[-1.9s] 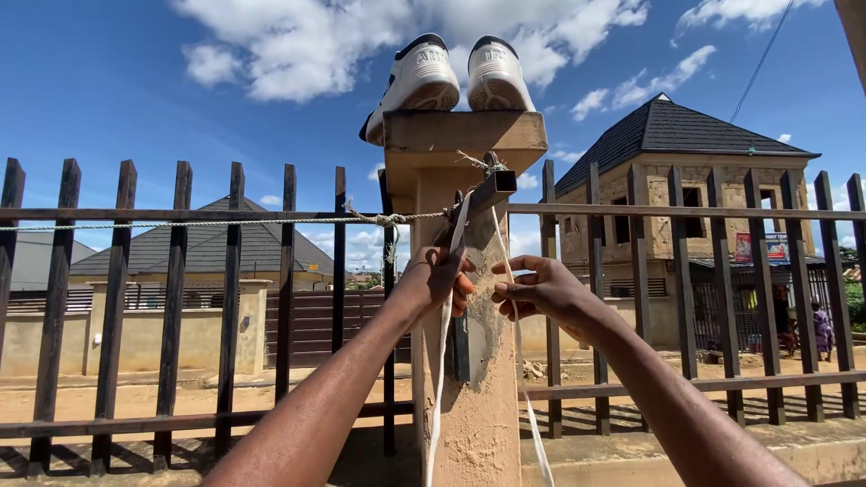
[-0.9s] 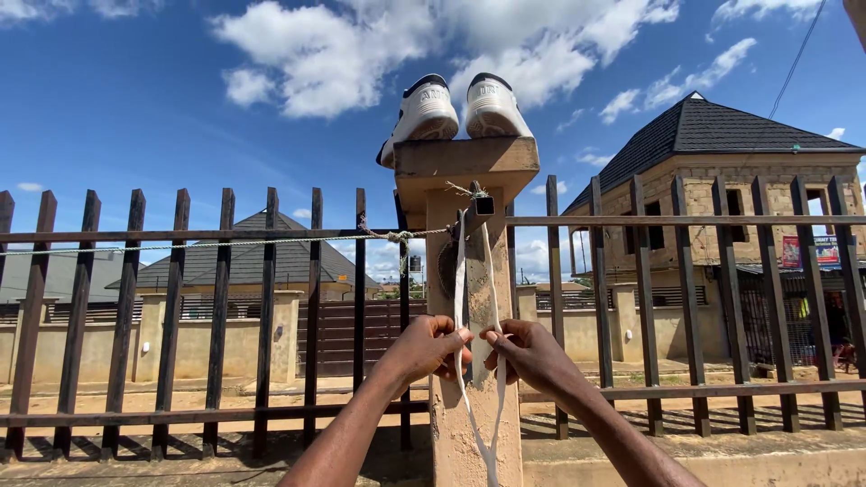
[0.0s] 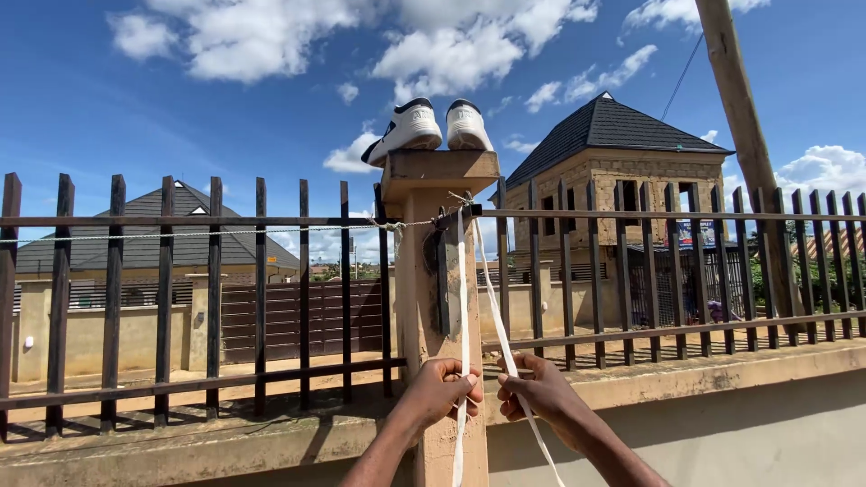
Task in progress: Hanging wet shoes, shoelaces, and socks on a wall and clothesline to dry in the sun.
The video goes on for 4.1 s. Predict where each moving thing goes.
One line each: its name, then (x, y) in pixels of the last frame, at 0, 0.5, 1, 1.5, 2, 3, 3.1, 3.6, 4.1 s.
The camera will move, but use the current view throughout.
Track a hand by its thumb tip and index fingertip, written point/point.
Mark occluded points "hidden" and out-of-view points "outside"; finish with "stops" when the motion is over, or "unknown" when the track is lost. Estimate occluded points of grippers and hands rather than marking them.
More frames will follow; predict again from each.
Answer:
white shoelace: (463, 277) (458, 326) (474, 316) stops
left hand: (474, 375)/(477, 375) (469, 460)/(474, 470) outside outside unknown
right hand: (501, 375)/(500, 368) (511, 452)/(507, 438) outside outside unknown

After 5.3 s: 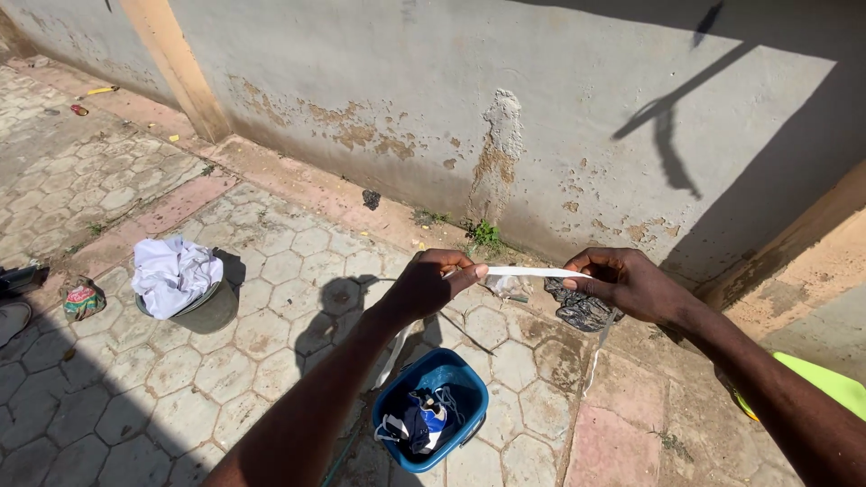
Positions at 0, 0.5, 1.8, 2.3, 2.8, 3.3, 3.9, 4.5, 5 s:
white shoelace: (525, 272) outside hidden hidden hidden hidden hidden hidden hidden
left hand: (484, 273)/(473, 279) outside/(830, 251) unknown
right hand: (571, 286)/(564, 280) outside unknown

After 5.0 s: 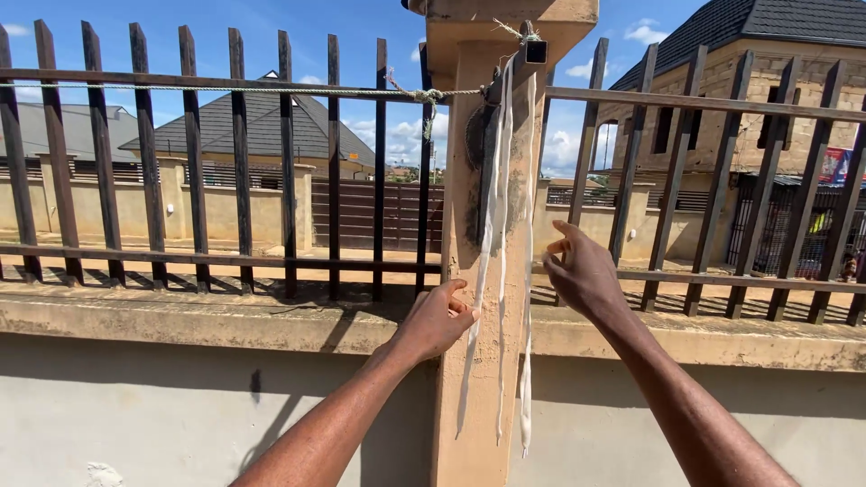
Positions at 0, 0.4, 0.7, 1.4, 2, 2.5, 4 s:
left hand: (475, 313)/(459, 279) (364, 397)/(362, 404) outside outside outside outside outside
right hand: (544, 258)/(556, 225) (423, 281)/(425, 268) (126, 478)/(126, 471) outside outside outside outside

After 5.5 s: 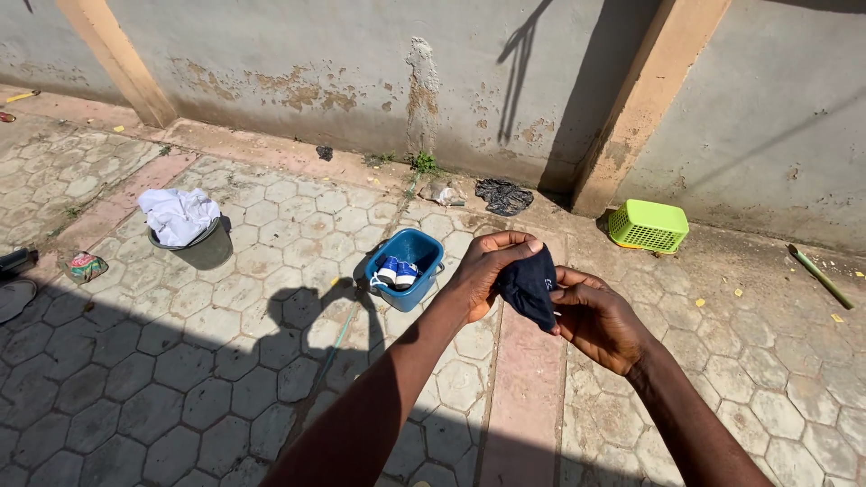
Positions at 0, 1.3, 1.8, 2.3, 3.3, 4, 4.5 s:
dark navy sock: (529, 285) outside outside outside outside outside outside
left hand: (534, 244)/(539, 246) outside outside outside outside outside outside
right hand: (558, 288)/(542, 278) outside outside outside outside outside outside

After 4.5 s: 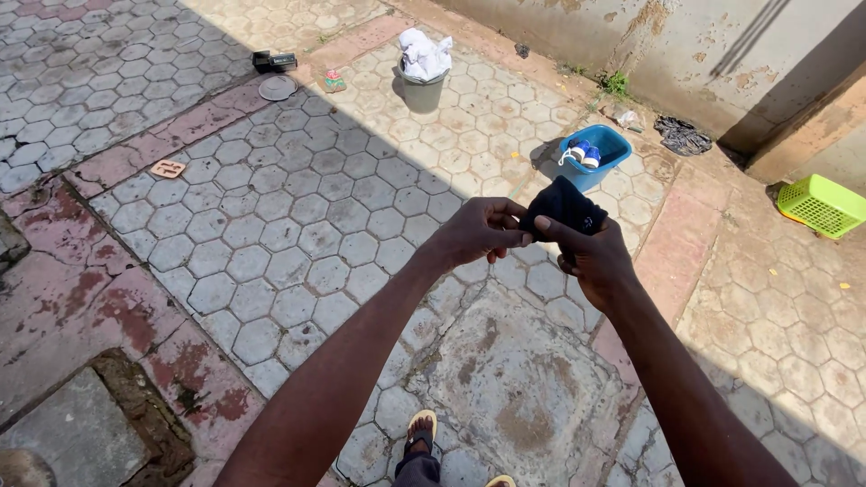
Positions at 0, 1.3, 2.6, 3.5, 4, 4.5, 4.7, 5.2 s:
dark navy sock: (562, 210) (633, 235) (630, 132) (743, 81) (865, 35) outside outside outside
left hand: (528, 240)/(529, 226) (610, 202)/(611, 230) (574, 95)/(577, 108) (747, 63)/(749, 56) outside outside outside outside
right hand: (539, 227)/(548, 216) (654, 238)/(653, 240) (686, 128)/(669, 145) (770, 68)/(768, 71) outside outside outside outside

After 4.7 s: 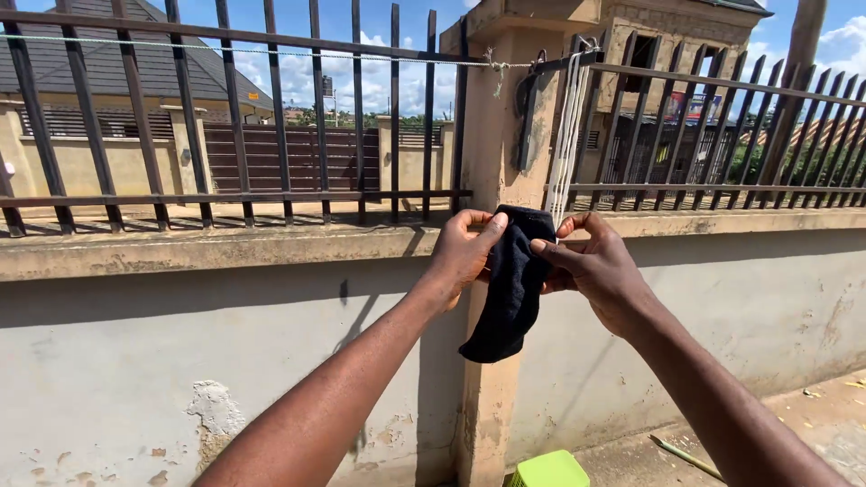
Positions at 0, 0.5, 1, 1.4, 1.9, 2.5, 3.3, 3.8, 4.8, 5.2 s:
dark navy sock: (511, 284) (522, 144) (484, 84) (476, 71) (441, 69) (435, 101) (430, 97) (442, 83) hidden hidden
left hand: (504, 215)/(502, 226) (515, 110)/(527, 87) (470, 73)/(483, 56) (461, 53)/(466, 46) (436, 59)/(432, 51) (429, 85)/(427, 82) (412, 86)/(413, 71) (390, 186)/(389, 170) outside outside
right hand: (541, 241)/(559, 235) (542, 107)/(535, 91) (506, 74)/(500, 34) (482, 44)/(480, 17) (454, 46)/(456, 31) (441, 85)/(446, 77) (440, 79)/(441, 76) (432, 78)/(438, 73) outside outside

